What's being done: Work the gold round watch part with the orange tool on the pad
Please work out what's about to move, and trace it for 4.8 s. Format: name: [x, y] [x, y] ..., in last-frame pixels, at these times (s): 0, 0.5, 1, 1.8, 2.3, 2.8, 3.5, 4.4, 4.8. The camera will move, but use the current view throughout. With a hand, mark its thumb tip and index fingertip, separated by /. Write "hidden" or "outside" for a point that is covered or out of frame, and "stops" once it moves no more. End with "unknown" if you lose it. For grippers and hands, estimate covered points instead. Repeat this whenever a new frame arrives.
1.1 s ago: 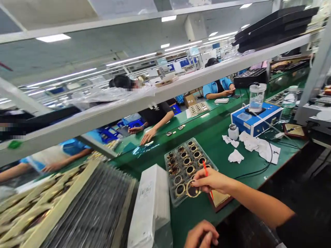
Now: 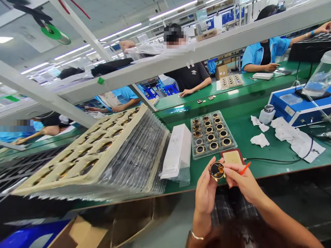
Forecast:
gold round watch case: [217, 170] [210, 174] [208, 177] [203, 182] [218, 182] [220, 181] [220, 171] [236, 159] [232, 161]
orange stick tool: [244, 169] [238, 173] [239, 175] [232, 182] [229, 177] [232, 173] [235, 179] [253, 154] [238, 157]
left hand: [207, 171]/[213, 159] [209, 174]/[210, 161] [201, 180]/[208, 162] [207, 178]/[207, 169] [216, 179]/[218, 172] [219, 181]/[219, 168] [214, 171]/[217, 169] [221, 165]/[222, 162] [220, 166]/[223, 163]
right hand: [222, 168]/[217, 170] [222, 178]/[220, 170] [221, 177]/[220, 170] [210, 181]/[209, 180] [212, 179]/[220, 186] [216, 175]/[225, 184] [219, 172]/[217, 177] [237, 166]/[234, 156] [233, 166]/[229, 162]

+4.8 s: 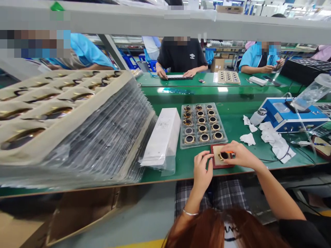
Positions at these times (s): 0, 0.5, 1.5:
orange stick tool: [230, 153] [225, 152] [235, 140]
left hand: [210, 160]/[214, 156] [210, 160]/[215, 153] [210, 168]/[216, 163]
right hand: [223, 160]/[220, 157] [221, 157]/[217, 153] [234, 138]/[234, 134]

